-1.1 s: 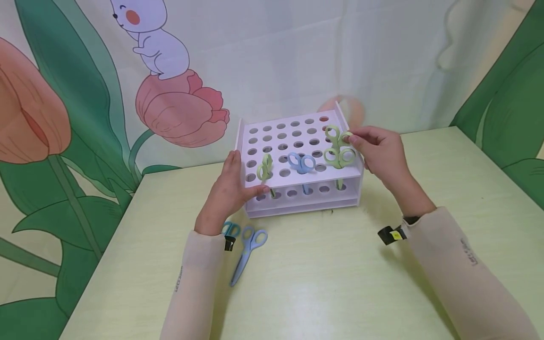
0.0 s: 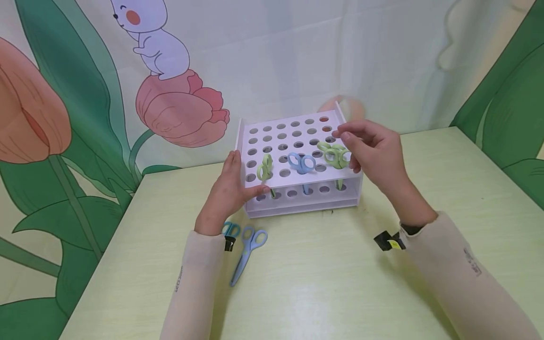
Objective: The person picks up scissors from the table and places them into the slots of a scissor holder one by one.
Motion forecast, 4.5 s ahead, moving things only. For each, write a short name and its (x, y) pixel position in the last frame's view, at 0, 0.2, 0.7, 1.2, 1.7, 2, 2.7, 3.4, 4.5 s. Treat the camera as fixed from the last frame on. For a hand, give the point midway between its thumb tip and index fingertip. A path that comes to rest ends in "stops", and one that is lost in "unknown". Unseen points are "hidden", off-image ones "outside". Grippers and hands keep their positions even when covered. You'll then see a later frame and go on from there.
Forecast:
right hand: (334, 136) (327, 141) (299, 170) (295, 177) (339, 139) (339, 140) (330, 152) (329, 146) (336, 155)

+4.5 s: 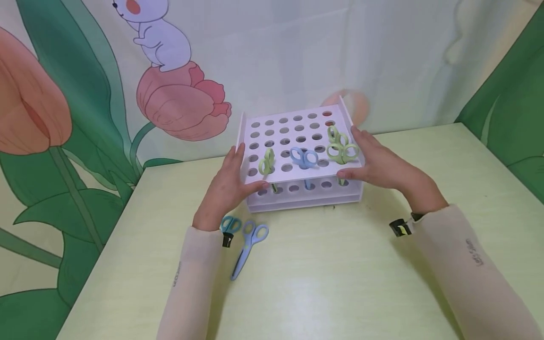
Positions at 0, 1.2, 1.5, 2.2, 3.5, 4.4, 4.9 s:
light blue scissors: (248, 246) (248, 246) (248, 246) (262, 241) (265, 228) (266, 216) (284, 208)
left hand: (256, 164) (244, 202) (250, 219) (250, 229) (253, 220) (264, 209) (276, 197)

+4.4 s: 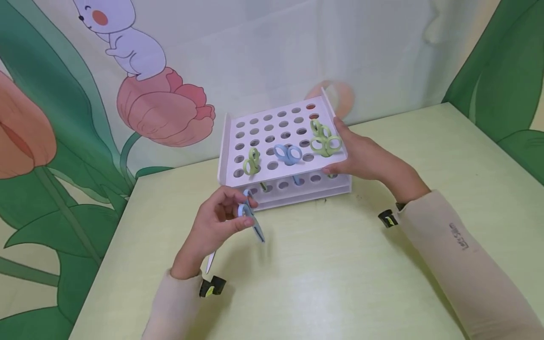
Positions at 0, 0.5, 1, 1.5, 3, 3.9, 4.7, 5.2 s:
light blue scissors: (252, 216) (270, 206) (270, 148) (262, 121) (287, 141) stops
teal-handled scissors with metal blades: (211, 260) (211, 260) (211, 260) (211, 260) (211, 260) (211, 260) (211, 260) (219, 244)
left hand: (252, 209) (263, 196) (253, 143) (249, 112) (273, 136) (258, 152) (218, 176) (221, 220)

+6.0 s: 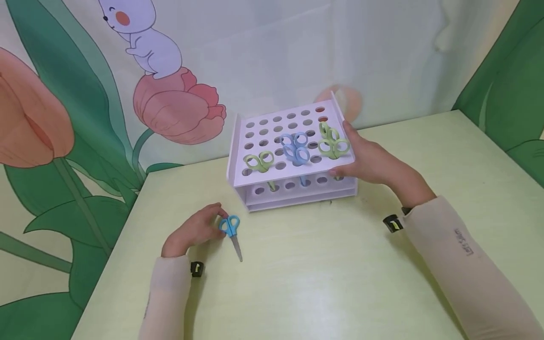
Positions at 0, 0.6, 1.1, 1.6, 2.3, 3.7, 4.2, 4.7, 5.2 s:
teal-handled scissors with metal blades: (233, 234) (239, 226) (240, 221) (236, 209) (233, 203) (228, 207) (234, 199) (228, 174) (221, 156)
left hand: (228, 223) (231, 222) (231, 216) (229, 204) (226, 195) (223, 189) (228, 180) (219, 161) (211, 145)

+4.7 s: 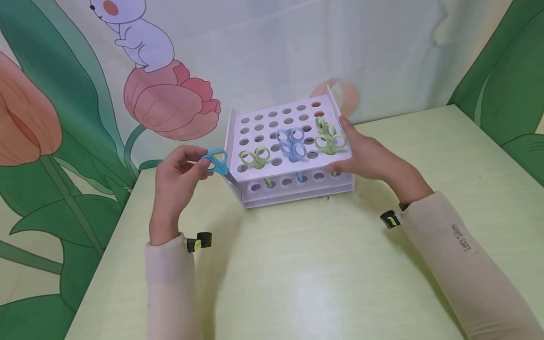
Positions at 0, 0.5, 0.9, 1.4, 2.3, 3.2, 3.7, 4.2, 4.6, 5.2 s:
teal-handled scissors with metal blades: (223, 170) (216, 152) (228, 141) (236, 136) (252, 144) (251, 143) (252, 140) (248, 142) (248, 142) (253, 142)
left hand: (214, 157) (205, 141) (219, 135) (226, 131) (245, 143) (245, 143) (246, 143) (246, 139) (246, 141) (248, 143)

